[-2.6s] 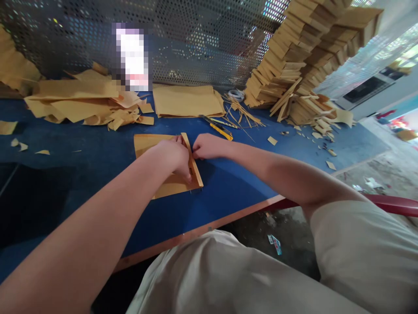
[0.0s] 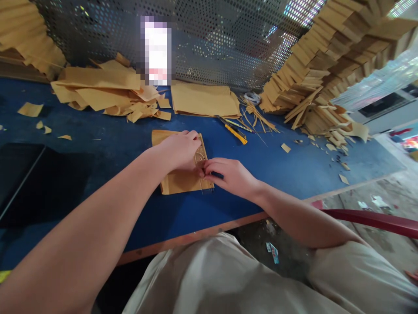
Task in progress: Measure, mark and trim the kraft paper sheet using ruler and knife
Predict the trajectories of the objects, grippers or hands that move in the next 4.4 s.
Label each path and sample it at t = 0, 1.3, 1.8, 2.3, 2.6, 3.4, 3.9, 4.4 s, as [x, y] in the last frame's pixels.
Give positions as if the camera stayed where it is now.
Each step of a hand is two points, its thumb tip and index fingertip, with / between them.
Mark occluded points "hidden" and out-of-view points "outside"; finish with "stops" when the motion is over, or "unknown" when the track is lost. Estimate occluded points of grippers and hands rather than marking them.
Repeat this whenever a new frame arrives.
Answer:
clear plastic ruler: [201, 165] [201, 166] [201, 164] [200, 165] [200, 164] [191, 165] [192, 164] [199, 165]
yellow and black utility knife: [234, 133] [216, 138] [216, 104] [215, 134] [219, 166] [233, 135] stops
left hand: [201, 169]/[198, 148] [205, 179]/[199, 138] [204, 179]/[200, 140] [205, 179]/[201, 140] [204, 179]/[199, 138] [194, 179]/[190, 141] [194, 179]/[188, 141] [203, 181]/[196, 140]
right hand: [205, 176]/[204, 179] [208, 150]/[212, 142] [205, 117]/[212, 113] [205, 146]/[213, 141] [216, 180]/[215, 170] [216, 170]/[204, 170] [215, 179]/[205, 179] [214, 169]/[216, 169]

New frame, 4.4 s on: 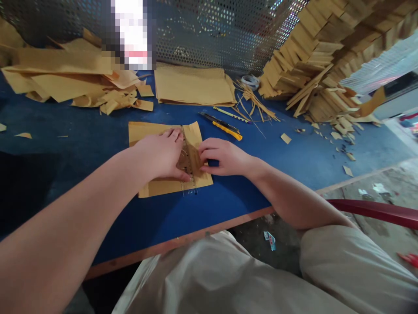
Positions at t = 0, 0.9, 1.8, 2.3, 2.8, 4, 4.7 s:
right hand: [200, 167]/[204, 166] [194, 175]/[189, 156] [195, 174]/[190, 157] [195, 176]/[189, 157] [194, 175]/[189, 157] [194, 174]/[189, 157] [204, 145]/[201, 143]

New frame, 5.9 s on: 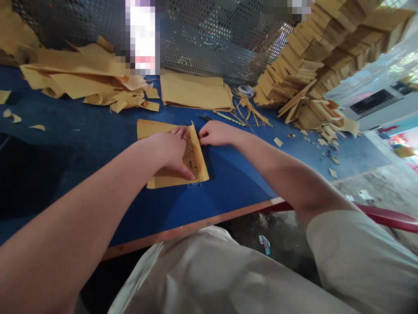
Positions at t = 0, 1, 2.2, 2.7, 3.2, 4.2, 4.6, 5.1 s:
clear plastic ruler: [190, 158] [190, 159] hidden [189, 160] [189, 160] [186, 167] [185, 170] [186, 155]
right hand: [202, 143]/[206, 146] [193, 128]/[195, 131] [193, 135]/[196, 138] [203, 173]/[208, 178] [195, 148]/[200, 152] [198, 142]/[195, 140] [200, 145]/[198, 149] [200, 163]/[191, 150]

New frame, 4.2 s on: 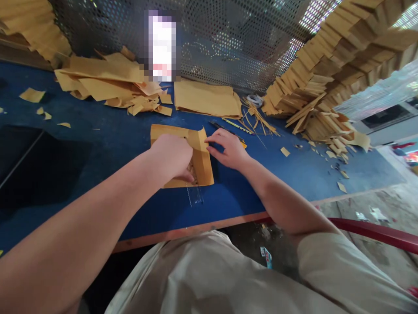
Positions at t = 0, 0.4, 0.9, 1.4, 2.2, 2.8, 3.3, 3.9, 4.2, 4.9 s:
clear plastic ruler: [195, 169] [194, 172] [196, 158] [202, 188] [214, 151] [207, 149] [202, 150] [202, 156] stops
right hand: [206, 147]/[203, 144] [208, 149]/[206, 153] [208, 167]/[200, 154] [227, 231]/[214, 221] [228, 173]/[219, 166] [218, 177]/[211, 169] [212, 180]/[204, 175] [214, 181]/[203, 182] [229, 145]/[223, 134] [218, 141]/[221, 132]

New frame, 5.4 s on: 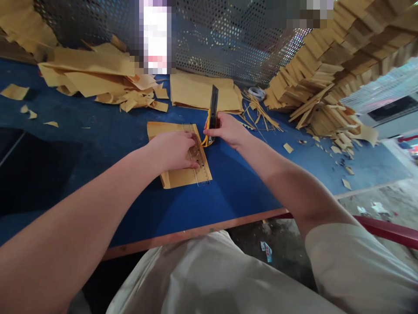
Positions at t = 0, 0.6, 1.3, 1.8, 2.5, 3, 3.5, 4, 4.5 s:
kraft paper sheet with folded edges: [179, 155] [180, 155] [180, 155] [179, 154] [182, 155] [178, 157] [184, 161] [191, 161] [187, 162]
clear plastic ruler: [197, 156] [193, 156] [195, 156] [193, 158] [193, 167] [193, 166] [201, 160] [218, 141] [224, 140]
yellow and black utility knife: [212, 118] [207, 107] [213, 98] [214, 137] [221, 128] [227, 134] stops
left hand: [198, 165]/[196, 149] [198, 165]/[196, 145] [198, 165]/[196, 146] [198, 166]/[194, 147] [188, 152]/[179, 148] [184, 142]/[178, 132] [178, 131]/[163, 139] [170, 68]/[152, 46] unknown
right hand: [201, 134]/[207, 125] [197, 122]/[203, 114] [195, 113]/[207, 109] [205, 158]/[210, 145] [222, 137]/[222, 129] [201, 174]/[194, 164] [210, 157]/[202, 157] [203, 160]/[199, 152] [203, 161]/[199, 159]

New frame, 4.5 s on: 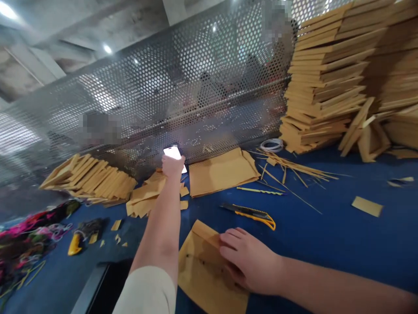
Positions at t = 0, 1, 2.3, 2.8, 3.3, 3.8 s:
kraft paper sheet with folded edges: [210, 270] [220, 277] [225, 300] [218, 292] [219, 290] [219, 286]
clear plastic ruler: [216, 270] outside outside [221, 309] [227, 252] [240, 251]
right hand: [228, 267]/[224, 261] [238, 255]/[224, 253] [233, 235]/[228, 237] outside/[238, 311] [246, 263]/[237, 261] [265, 195]/[262, 194]

